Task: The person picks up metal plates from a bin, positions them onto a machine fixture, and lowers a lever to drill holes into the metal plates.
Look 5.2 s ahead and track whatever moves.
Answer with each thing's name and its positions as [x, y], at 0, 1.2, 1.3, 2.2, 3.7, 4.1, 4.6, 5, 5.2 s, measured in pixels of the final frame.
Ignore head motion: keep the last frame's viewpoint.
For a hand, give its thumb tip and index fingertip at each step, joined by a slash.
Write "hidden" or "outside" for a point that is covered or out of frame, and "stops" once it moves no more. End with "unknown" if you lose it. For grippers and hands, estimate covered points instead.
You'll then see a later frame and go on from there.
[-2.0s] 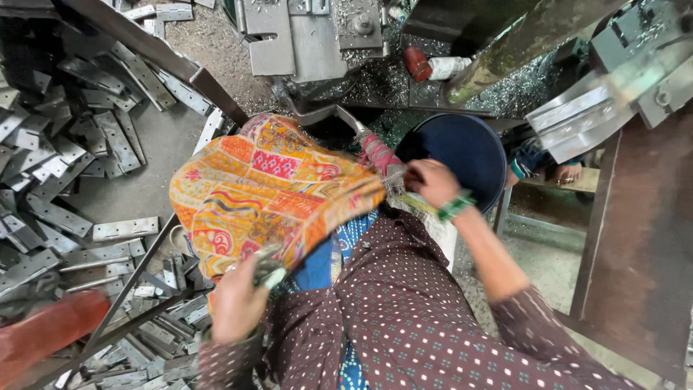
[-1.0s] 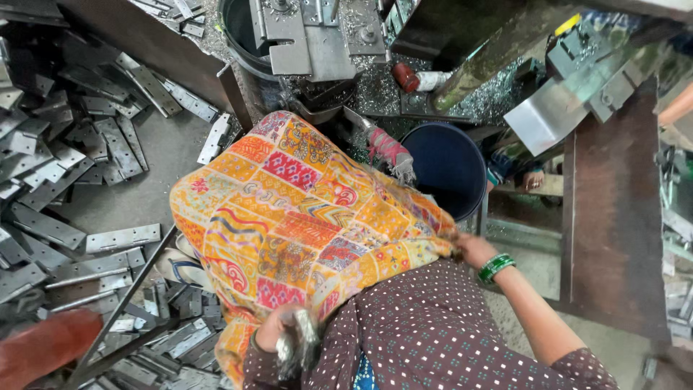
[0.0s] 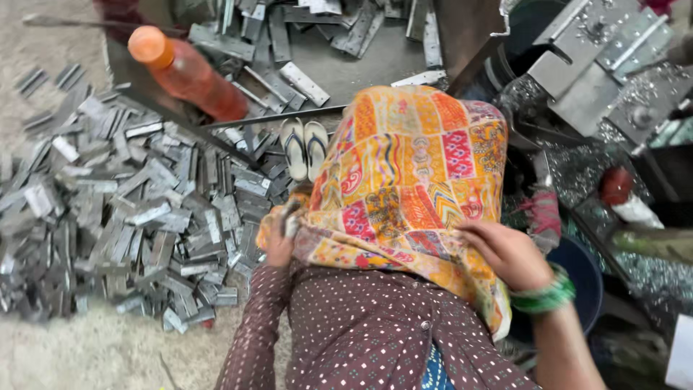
orange patchwork cloth: [406, 184] [367, 213] [373, 206] [388, 154] stops
drill lever with cloth-wrapped handle: [544, 206] [544, 206] [544, 206] [544, 206] [544, 206] [523, 177] [480, 202] [489, 200] [493, 197]
steel hinge plate: hidden hidden hidden [275, 36] [538, 73] [555, 83] [564, 78] [563, 73] [571, 64]
left hand: [291, 221]/[286, 206] [278, 322]/[279, 318] [264, 317]/[264, 313] [294, 61]/[278, 32] [518, 108]/[526, 93] [528, 118]/[525, 109] [535, 108]/[531, 101] [527, 111]/[529, 102] [544, 98]/[541, 90]
right hand: [467, 238]/[460, 226] [303, 246]/[306, 237] [305, 233]/[307, 226] [450, 204]/[442, 202] [431, 200]/[425, 196] [513, 175]/[533, 161] [477, 196]/[500, 190] [482, 191]/[501, 194] [488, 190]/[505, 192]

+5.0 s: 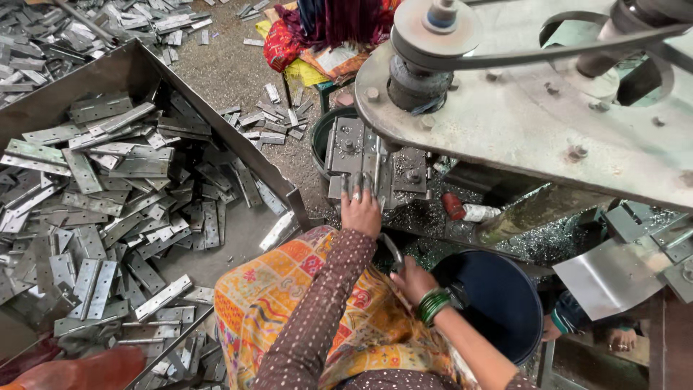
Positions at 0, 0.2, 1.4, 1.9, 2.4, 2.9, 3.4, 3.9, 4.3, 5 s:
steel hinge plate: [376, 173] [376, 165] [376, 162] [376, 163] [378, 162] [375, 159] [373, 150] [372, 170] [388, 202] [362, 183]
left hand: [373, 207]/[370, 200] [378, 192]/[373, 186] [375, 194]/[372, 193] [374, 189]/[372, 190] [375, 198]/[371, 195] [371, 185]/[369, 184] [374, 183]/[366, 187] [373, 206]/[369, 196] [374, 219]/[375, 209] [351, 200]/[342, 177]

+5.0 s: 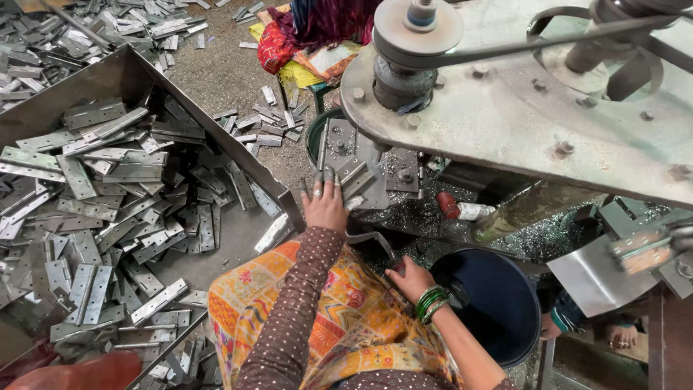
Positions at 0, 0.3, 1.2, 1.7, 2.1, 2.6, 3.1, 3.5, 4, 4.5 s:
drill lever with cloth-wrapped handle: [396, 265] [397, 266] [394, 276] [396, 271] [397, 272] [398, 280] [427, 278] [429, 278] [395, 285] [396, 279]
steel hinge plate: [355, 182] [370, 182] [368, 166] [367, 159] [368, 154] [360, 152] [361, 159] stops
steel hinge plate: [159, 301] [159, 301] [159, 301] [159, 301] [159, 301] [159, 301] [155, 314] [161, 312] [219, 229] [360, 206]
left hand: [344, 199]/[335, 177] [374, 213]/[366, 197] [367, 191]/[364, 183] [369, 187]/[369, 179] [368, 189]/[366, 184] [371, 194]/[367, 195] [178, 286]/[175, 281] [178, 299]/[175, 294] [224, 245]/[225, 234] [366, 230]/[358, 206]
right hand: [388, 272]/[402, 266] [388, 271]/[400, 266] [393, 276]/[402, 262] [394, 283]/[408, 271] [395, 275]/[404, 259] [393, 276]/[396, 283] [417, 290]/[438, 269] [419, 286]/[441, 267] [389, 296]/[408, 282] [389, 289]/[407, 278]

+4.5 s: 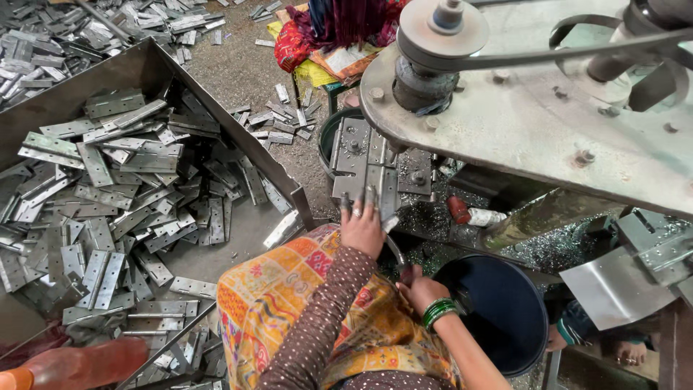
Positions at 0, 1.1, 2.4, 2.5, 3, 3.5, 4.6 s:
steel hinge plate: [378, 195] [387, 162] [387, 154] [387, 153] [393, 208] [375, 177] [385, 170]
left hand: [380, 223]/[373, 198] [386, 190]/[381, 180] [385, 178]/[382, 175] [382, 177]/[379, 177] [383, 228]/[385, 215] [379, 193]/[382, 179] [383, 191]/[380, 180]
right hand: [399, 284]/[417, 274] [394, 281]/[412, 255] [401, 265]/[399, 287] [406, 283]/[416, 269] [405, 283]/[419, 272] stops

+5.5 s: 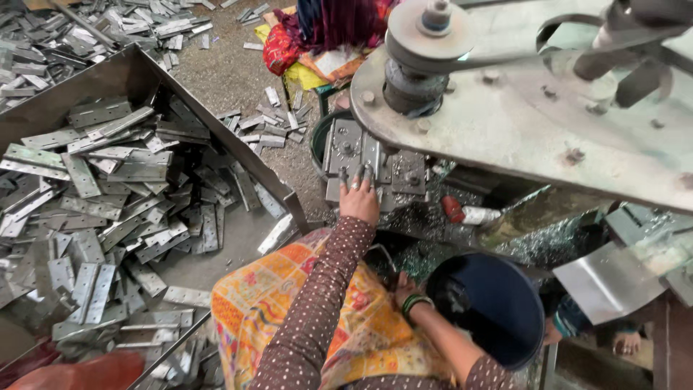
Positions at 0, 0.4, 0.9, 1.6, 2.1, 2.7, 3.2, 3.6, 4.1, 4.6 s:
drill lever with cloth-wrapped handle: [395, 278] [401, 276] [422, 280] [435, 274] [401, 268] [403, 264] [404, 266] [401, 272] [405, 272] [407, 269]
steel hinge plate: [375, 166] [376, 152] [369, 150] [369, 150] [369, 150] [369, 150] hidden hidden hidden hidden
steel hinge plate: [91, 292] [91, 292] [91, 292] [84, 302] [158, 273] [373, 184] [377, 180] [379, 173] [378, 164] [379, 163]
left hand: [376, 192]/[371, 191] [374, 182]/[371, 185] [333, 221]/[329, 204] [129, 291]/[106, 279] [187, 277]/[171, 270] [369, 205]/[365, 184] [379, 205]/[370, 194] [379, 207]/[370, 193] [379, 192]/[373, 188] [378, 193]/[373, 190]
right hand: [394, 277]/[401, 272] [397, 288]/[412, 273] [415, 292]/[434, 280] [415, 268]/[439, 245] [395, 275]/[416, 266] [395, 274]/[414, 268] [396, 274]/[416, 269] [394, 285]/[402, 274] [400, 282]/[416, 271] [401, 283]/[416, 272]

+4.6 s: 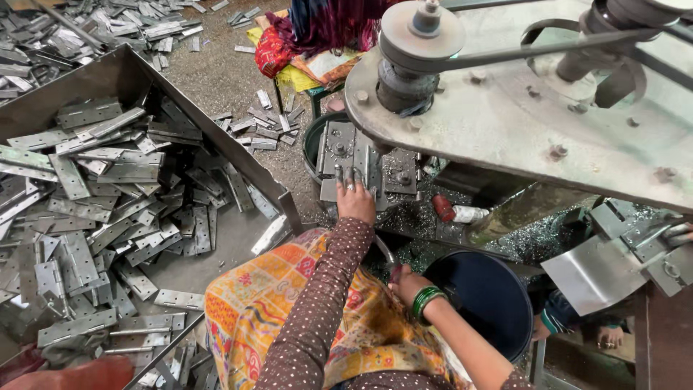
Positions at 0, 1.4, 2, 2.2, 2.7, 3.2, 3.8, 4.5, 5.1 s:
steel hinge plate: [367, 167] [368, 159] [366, 149] [367, 153] [375, 207] [352, 179] [371, 178] [369, 168] [367, 164]
left hand: [367, 197]/[361, 194] [370, 196]/[364, 193] [364, 182]/[362, 181] [365, 181]/[361, 183] [362, 230]/[360, 216] [368, 196]/[367, 186] [375, 206]/[364, 192] [369, 196]/[365, 187] [369, 193]/[363, 190]
right hand: [391, 287]/[405, 276] [389, 282]/[399, 275] [387, 288]/[396, 260] [391, 274]/[398, 262] [394, 293]/[408, 272] [395, 290]/[407, 269] [394, 288]/[407, 267] [400, 289]/[412, 275] [395, 295]/[411, 276]

